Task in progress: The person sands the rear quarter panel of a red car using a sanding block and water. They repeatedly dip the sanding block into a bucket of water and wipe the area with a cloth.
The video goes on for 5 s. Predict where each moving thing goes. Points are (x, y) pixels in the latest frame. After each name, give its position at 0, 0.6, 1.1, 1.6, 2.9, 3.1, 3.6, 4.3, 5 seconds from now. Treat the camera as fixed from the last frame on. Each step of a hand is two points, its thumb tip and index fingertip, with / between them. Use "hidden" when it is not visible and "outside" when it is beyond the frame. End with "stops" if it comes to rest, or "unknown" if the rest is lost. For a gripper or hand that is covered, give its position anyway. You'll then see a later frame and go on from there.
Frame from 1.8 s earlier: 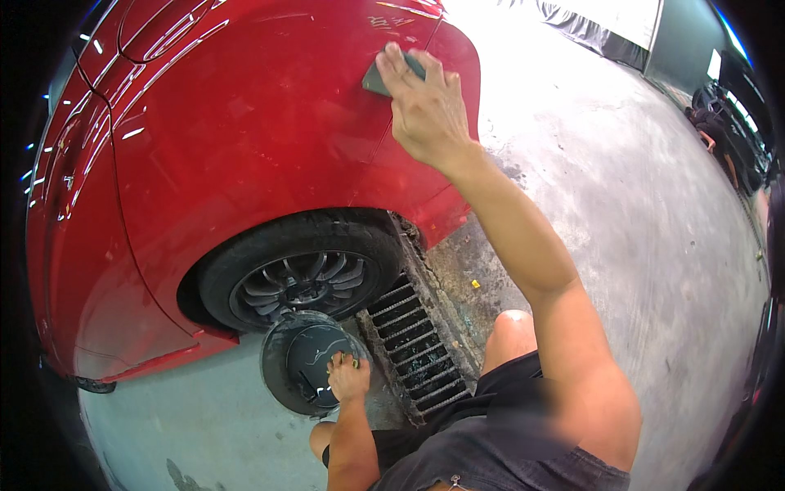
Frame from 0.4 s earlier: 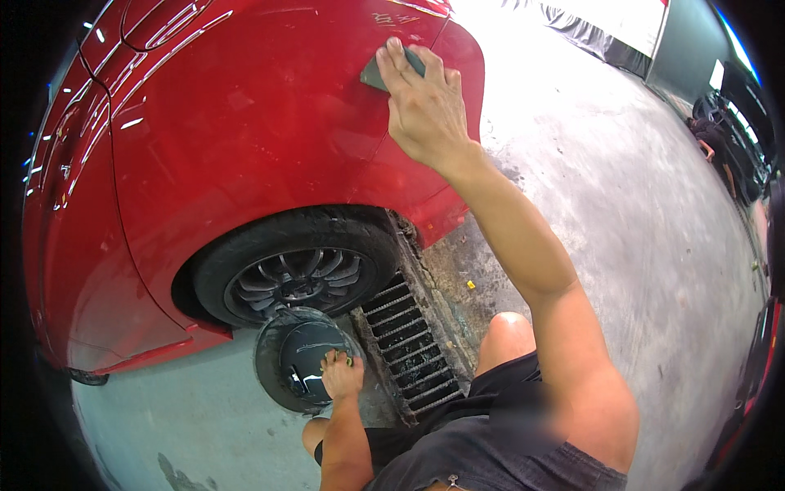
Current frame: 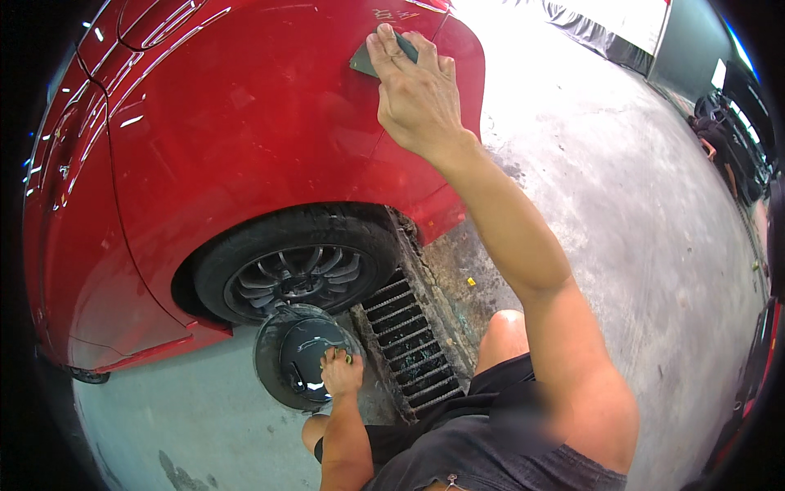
yellow-backed 2000-grit sandpaper: (381, 55) (393, 67) (397, 54) (390, 56) (372, 78) (367, 70) (385, 57) (398, 73) (397, 63)
right hand: (388, 87)/(380, 45) (397, 89)/(389, 46) (403, 88)/(391, 43) (394, 88)/(385, 48) (383, 94)/(358, 56) (381, 98)/(361, 57) (394, 85)/(374, 44) (406, 92)/(389, 49) (400, 91)/(389, 49)

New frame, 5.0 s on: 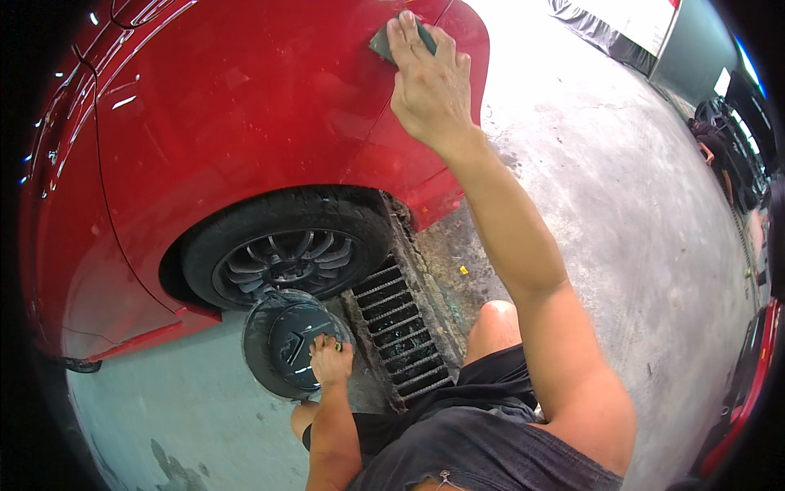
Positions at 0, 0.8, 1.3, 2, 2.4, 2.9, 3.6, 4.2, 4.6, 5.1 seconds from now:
yellow-green cloth: (337, 346) (338, 345) (340, 344) (340, 345) (339, 343) (340, 344) (339, 345) (337, 344) (337, 348) (312, 319)
yellow-backed 2000-grit sandpaper: (401, 42) (388, 36) (387, 42) (376, 48) (369, 36) (391, 33) (402, 50) (390, 114) (372, 317) hidden
left hand: (343, 344)/(334, 342) (343, 343)/(335, 342) (344, 342)/(335, 340) (347, 344)/(336, 340) (344, 343)/(335, 340) (345, 343)/(335, 339) (343, 345)/(334, 343) (344, 339)/(334, 341) (339, 331)/(332, 337) (313, 322)/(295, 319)
right hand: (403, 72)/(393, 27) (390, 67)/(383, 19) (395, 70)/(373, 24) (390, 70)/(359, 30) (383, 64)/(355, 23) (404, 65)/(377, 22) (408, 73)/(389, 31) (406, 148)/(391, 103) (383, 324)/(363, 301) (434, 340)/(417, 331)

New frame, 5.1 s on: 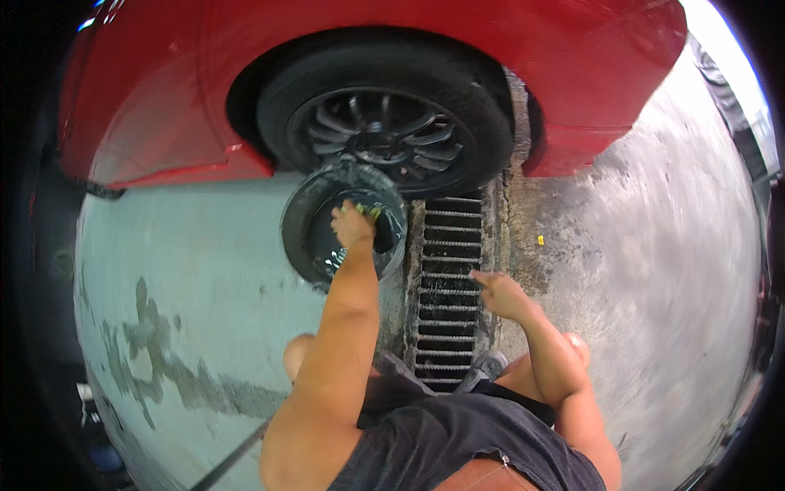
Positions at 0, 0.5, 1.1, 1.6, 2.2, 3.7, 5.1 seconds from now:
yellow-green cloth: (367, 214) (330, 213) outside outside outside (327, 254) (338, 278)
yellow-backed 2000-grit sandpaper: hidden hidden hidden (516, 232) (518, 228) (463, 268) (425, 279)
left hand: (367, 217)/(348, 206) (317, 201)/(334, 195) unknown
right hand: (486, 292)/(473, 274) (479, 281)/(465, 263) (483, 270)/(470, 250) (529, 223)/(512, 204) (522, 229)/(518, 209) (466, 268)/(468, 245) (445, 275)/(435, 271)

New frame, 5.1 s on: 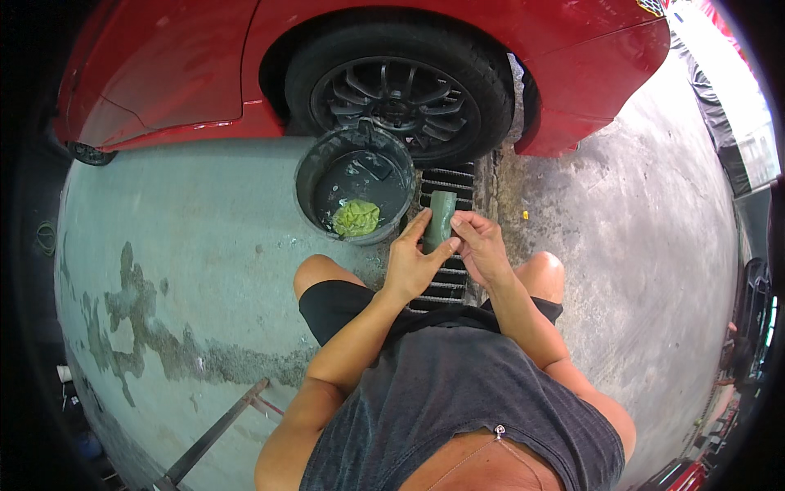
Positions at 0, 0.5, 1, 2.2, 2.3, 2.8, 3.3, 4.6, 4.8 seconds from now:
yellow-backed 2000-grit sandpaper: (439, 222) (447, 231) (441, 226) (435, 222) (437, 221) (438, 222) (420, 219) (402, 209) (393, 208)
left hand: (447, 238)/(428, 210) (450, 244)/(455, 239) (436, 230)/(445, 233) (403, 219)/(420, 208) (403, 217)/(422, 208) (401, 218)/(422, 205) (389, 216)/(412, 201) (418, 222)/(428, 224) (408, 223)/(416, 227)
right hand: (457, 218)/(448, 217) (450, 228)/(443, 229) (443, 222)/(438, 224) (462, 222)/(467, 200) (465, 222)/(470, 199) (472, 217)/(465, 213) (488, 204)/(479, 203) (517, 198)/(513, 196) (522, 198)/(532, 181)

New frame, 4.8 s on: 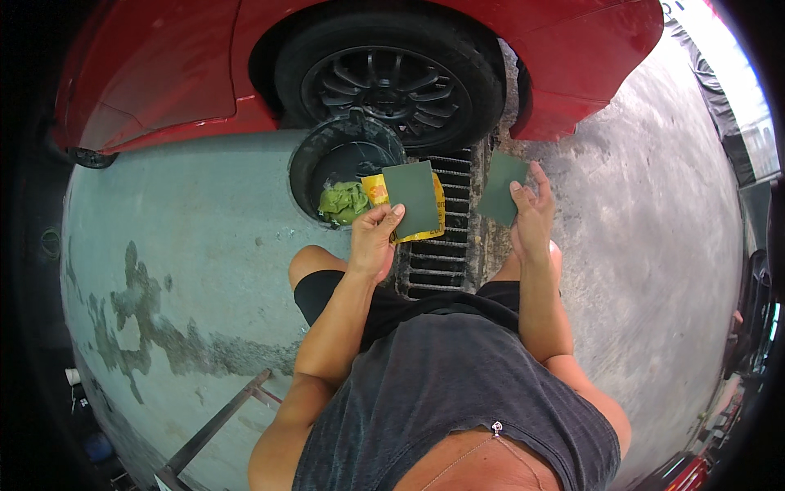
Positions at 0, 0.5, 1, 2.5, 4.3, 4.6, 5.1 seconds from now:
yellow-backed 2000-grit sandpaper: (381, 194) (424, 191) (416, 197) (407, 205) (395, 218) (392, 215) (389, 206)
yellow-backed 1500-grit sandpaper: (412, 199) (403, 200) (385, 208) (425, 217) (417, 227) (415, 221) (413, 214)
gray-green sanding pad: (502, 188) (487, 189) (481, 191) (481, 191) (470, 197) (460, 187) (480, 239)
left hand: (397, 208)/(405, 212) (389, 199)/(395, 203) (363, 201)/(374, 190) (402, 215)/(414, 192) (397, 230)/(388, 198) (388, 222)/(373, 183) (395, 214)/(372, 175)
right hand: (514, 181)/(525, 164) (499, 177)/(506, 164) (496, 185)/(502, 163) (483, 202)/(485, 176) (481, 207)/(488, 175) (490, 207)/(491, 168) (481, 218)/(469, 199)

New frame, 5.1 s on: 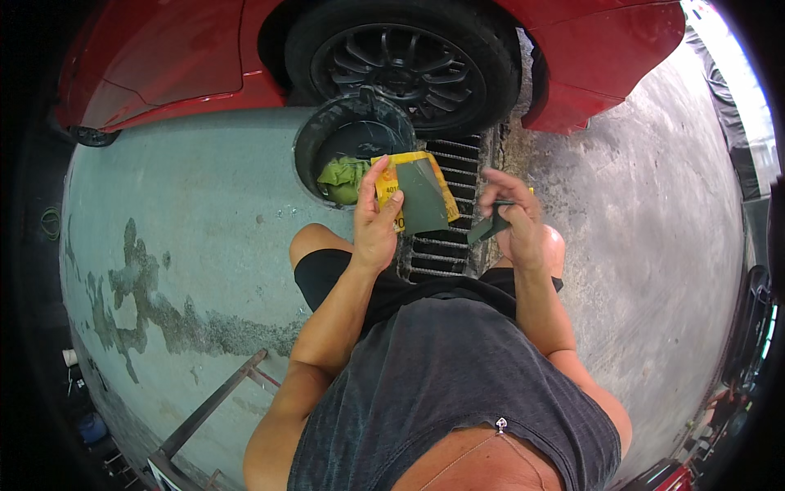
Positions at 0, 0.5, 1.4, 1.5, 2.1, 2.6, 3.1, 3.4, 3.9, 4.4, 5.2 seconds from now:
yellow-backed 2000-grit sandpaper: (397, 187) (403, 183) (422, 195) (422, 197) (427, 192) (404, 179) (428, 183) (431, 189) (417, 221) (421, 224) (425, 224)
yellow-backed 1500-grit sandpaper: (422, 196) (425, 200) (441, 192) (441, 193) (440, 195) (442, 191) (452, 184) (448, 191) (441, 200) (444, 200) (422, 191)
gray-green sanding pad: (489, 226) (460, 226) hidden hidden hidden (473, 228) (466, 234) (465, 235) (491, 219) (492, 220) (479, 214)
left hand: (404, 196)/(382, 154) (411, 201)/(386, 158) (411, 203)/(396, 158) (410, 204)/(396, 160) (409, 209)/(408, 163) (382, 192)/(371, 160) (439, 206)/(440, 193) (433, 203)/(444, 200) (398, 179)/(413, 184) (406, 179)/(420, 180) (393, 182)/(399, 183)
right hand: (491, 205)/(480, 184) (444, 188)/(441, 183) (428, 203)/(441, 188) (427, 206)/(440, 190) (438, 190)/(438, 194) (467, 185)/(470, 175) (455, 193)/(458, 170) (453, 193)/(451, 175) (485, 177)/(477, 167) (484, 177)/(480, 166) (491, 189)/(485, 164)

